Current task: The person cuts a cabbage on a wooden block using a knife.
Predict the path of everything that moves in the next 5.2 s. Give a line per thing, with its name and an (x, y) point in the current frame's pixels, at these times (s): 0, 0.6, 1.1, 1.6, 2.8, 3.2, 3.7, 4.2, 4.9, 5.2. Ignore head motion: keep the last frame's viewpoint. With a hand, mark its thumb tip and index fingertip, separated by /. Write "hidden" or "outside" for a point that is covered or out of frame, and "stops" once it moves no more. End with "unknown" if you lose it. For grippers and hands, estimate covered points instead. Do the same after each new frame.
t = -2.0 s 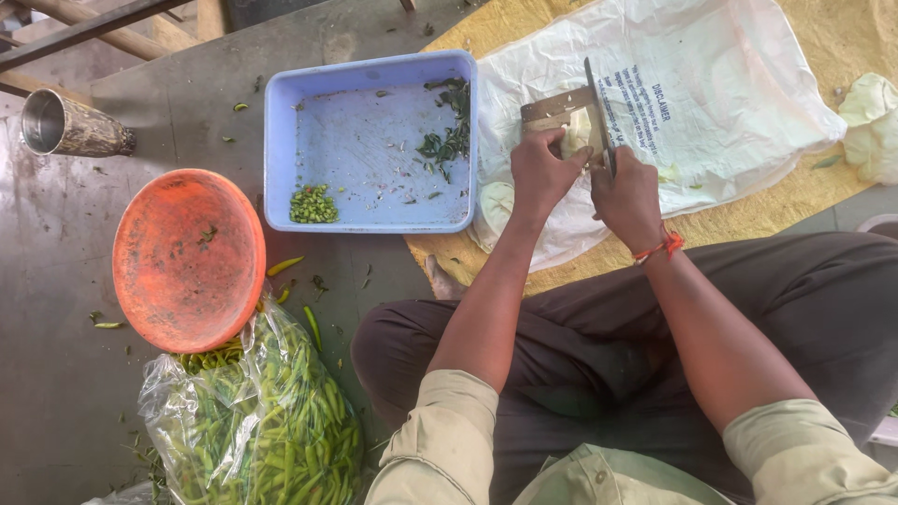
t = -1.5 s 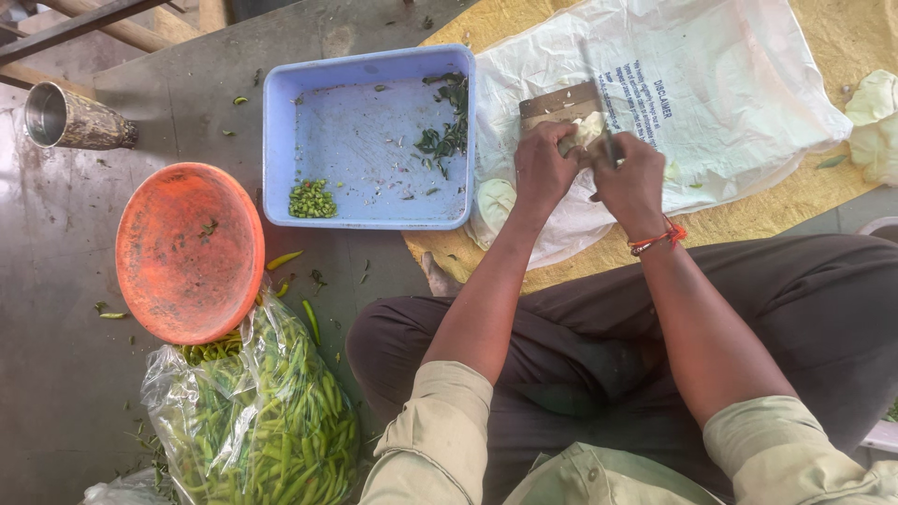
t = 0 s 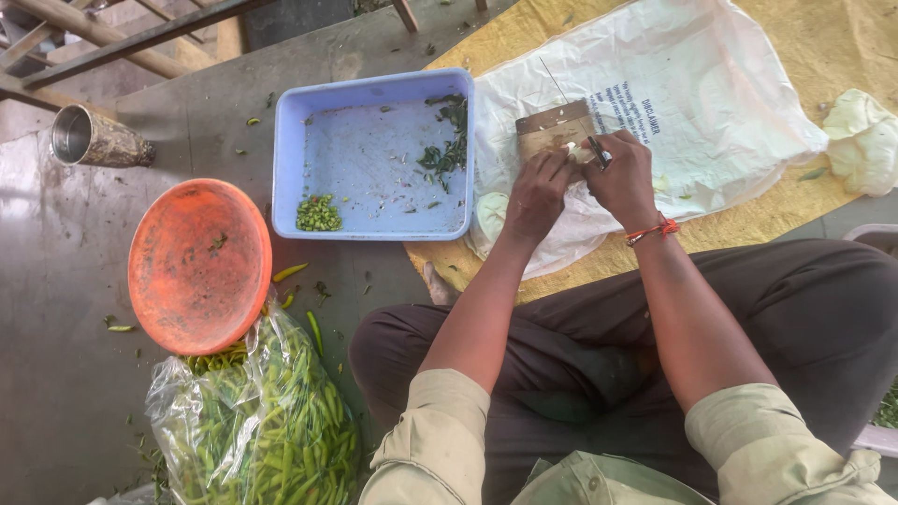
knife with dark blade: (578, 119) (600, 157) (585, 161) (584, 163) (569, 146) (572, 152) (566, 146) (573, 166) (571, 148) (580, 147)
right hand: (587, 164)/(589, 144) (600, 202)/(613, 199) (592, 196)/(608, 191) (594, 200)/(608, 197) (586, 190)/(594, 179) (582, 195)/(591, 181) (580, 195)/(579, 183) (583, 203)/(600, 199) (581, 188)/(581, 191) (588, 186)/(597, 191)

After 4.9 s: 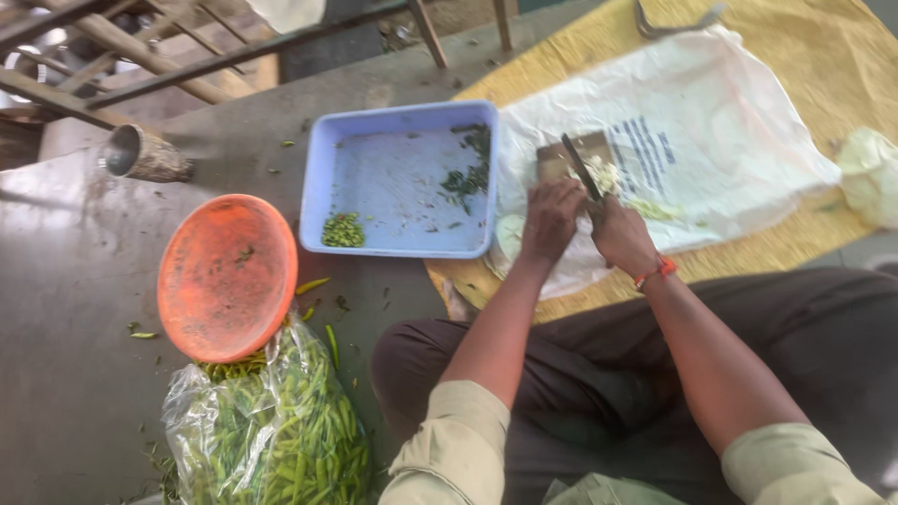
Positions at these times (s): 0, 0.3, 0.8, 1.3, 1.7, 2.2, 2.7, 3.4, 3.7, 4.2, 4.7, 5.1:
knife with dark blade: (585, 175) (593, 175) (594, 194) (593, 184) (590, 188) (586, 182) (580, 179) (573, 172) (569, 168) (577, 174) (578, 182) (579, 182)
left hand: (576, 205)/(582, 195) (578, 201)/(580, 194) (579, 197)/(580, 194) (580, 197)/(584, 193) (581, 194)/(584, 189) (575, 191)/(579, 184) (574, 191)/(578, 185) (571, 188)/(573, 185) (568, 198)/(571, 187) (572, 188)/(573, 185) (569, 186)/(571, 186) (566, 182)/(569, 181)
right hand: (594, 214)/(594, 217) (601, 213)/(610, 217) (604, 234)/(617, 232) (606, 227)/(616, 223) (602, 229)/(609, 215) (600, 220)/(607, 210) (597, 221)/(604, 211) (586, 219)/(591, 210) (581, 217)/(591, 208) (589, 210)/(604, 211) (595, 218)/(603, 205) (590, 220)/(599, 211)

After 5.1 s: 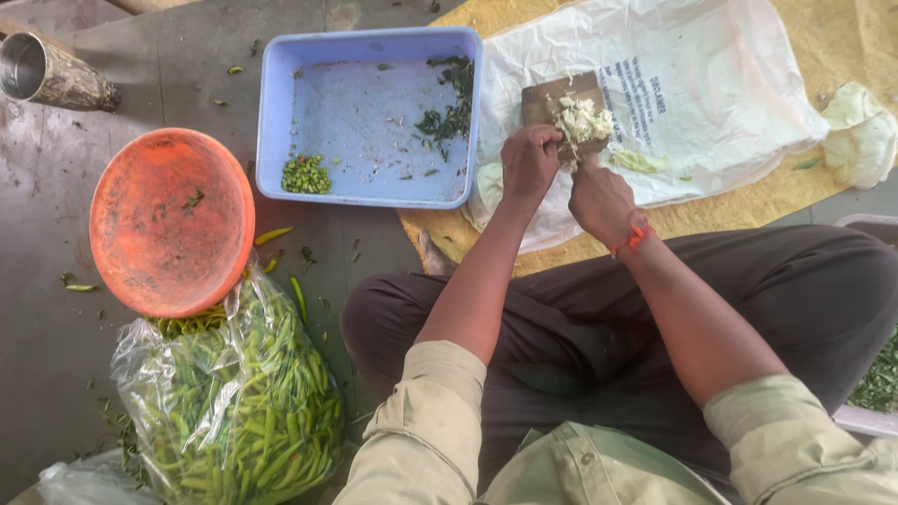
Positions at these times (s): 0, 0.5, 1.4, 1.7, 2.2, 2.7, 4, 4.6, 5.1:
knife with dark blade: (565, 136) (562, 135) (552, 127) (557, 121) (557, 127) (549, 124) (560, 117) (562, 108) (556, 118)
right hand: (575, 179)/(585, 169) (573, 178)/(584, 171) (560, 181)/(569, 171) (565, 168)/(575, 172) (562, 174)/(572, 177) (560, 176)/(571, 166) (570, 166)/(578, 169) (567, 157)/(578, 159) (563, 169)/(577, 166)

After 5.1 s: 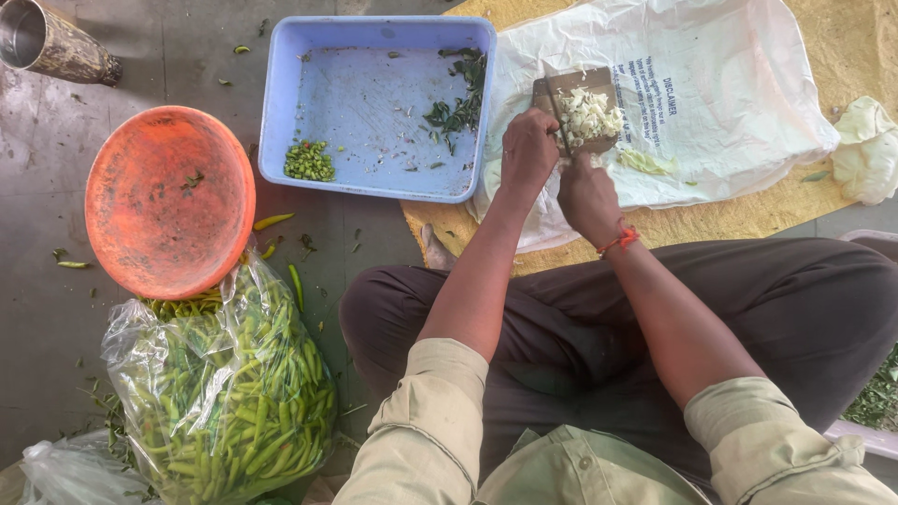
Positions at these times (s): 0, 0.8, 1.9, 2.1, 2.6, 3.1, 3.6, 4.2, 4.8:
knife with dark blade: (560, 118) (572, 105) (609, 90) (629, 89) (589, 101) (585, 111) (584, 112) (577, 114) (600, 105)
left hand: (546, 132)/(554, 127) (551, 130)/(553, 122) (572, 136)/(565, 103) (597, 148)/(578, 89) (573, 140)/(574, 115) (569, 138)/(572, 121) (565, 132)/(571, 116) (561, 133)/(563, 129) (570, 143)/(567, 116)
right hand: (564, 170)/(578, 168) (568, 161)/(575, 169) (613, 137)/(619, 152) (636, 133)/(647, 135) (603, 160)/(615, 156) (597, 164)/(604, 159) (593, 163)/(600, 161) (590, 170)/(603, 163) (606, 167)/(615, 160)

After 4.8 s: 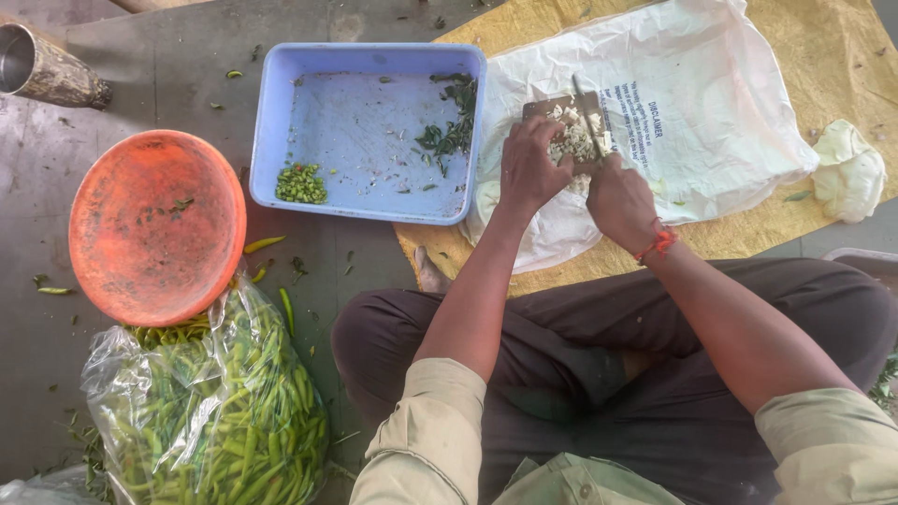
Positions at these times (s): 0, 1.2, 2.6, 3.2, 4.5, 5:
knife with dark blade: (588, 122) (547, 134) (590, 117) (659, 77) (553, 140) (548, 142)
white cabbage chunk: (575, 136) (573, 132) (569, 140) (597, 147) (558, 152) (560, 147)
left hand: (561, 158)/(558, 132) (542, 149)/(547, 144) (548, 152)/(548, 132) (607, 170)/(600, 96) (540, 158)/(545, 143) (536, 150)/(542, 142)
right hand: (595, 182)/(604, 175) (563, 192)/(573, 172) (586, 169)/(597, 175) (643, 135)/(649, 150) (559, 196)/(565, 186) (558, 195)/(563, 187)

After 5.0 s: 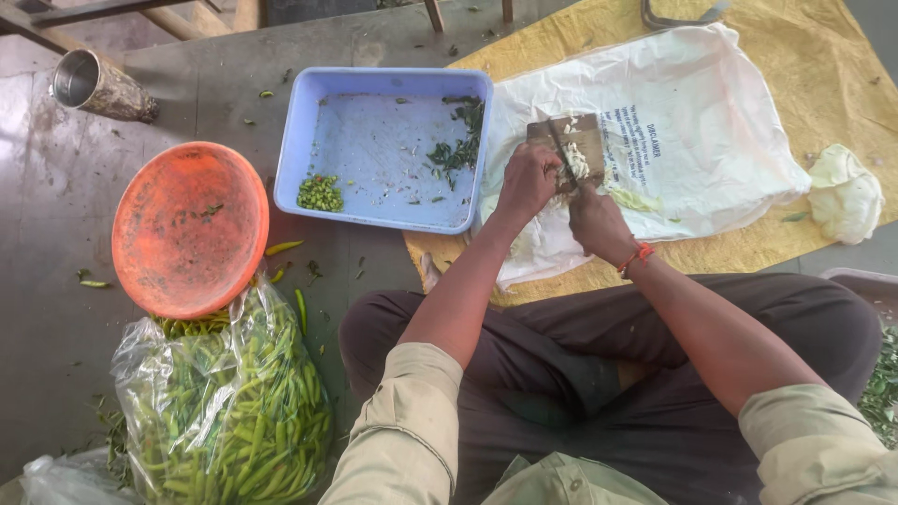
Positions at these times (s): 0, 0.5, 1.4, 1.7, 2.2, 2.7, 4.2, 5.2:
knife with dark blade: (564, 159) (560, 156) (579, 143) (617, 120) (639, 94) (689, 66) (713, 73) (653, 95)
white cabbage chunk: (574, 163) (573, 160) (570, 164) (578, 161) (590, 184) (602, 207) stops
pale green cabbage leaf strip: (631, 199) (631, 199) (631, 199) (631, 199) (631, 199) (631, 199) (661, 176) (577, 146)
left hand: (550, 164)/(556, 157) (555, 165)/(557, 151) (559, 161)/(569, 148) (585, 160)/(565, 119) (630, 214)/(620, 152) (602, 194)/(568, 140) (622, 180)/(628, 174) (562, 159)/(560, 148)
right hand: (573, 209)/(577, 201) (566, 206)/(574, 200) (586, 191)/(595, 180) (618, 168)/(628, 183) (636, 149)/(645, 167) (680, 129)/(684, 151) (717, 133)/(730, 144) (669, 146)/(684, 152)

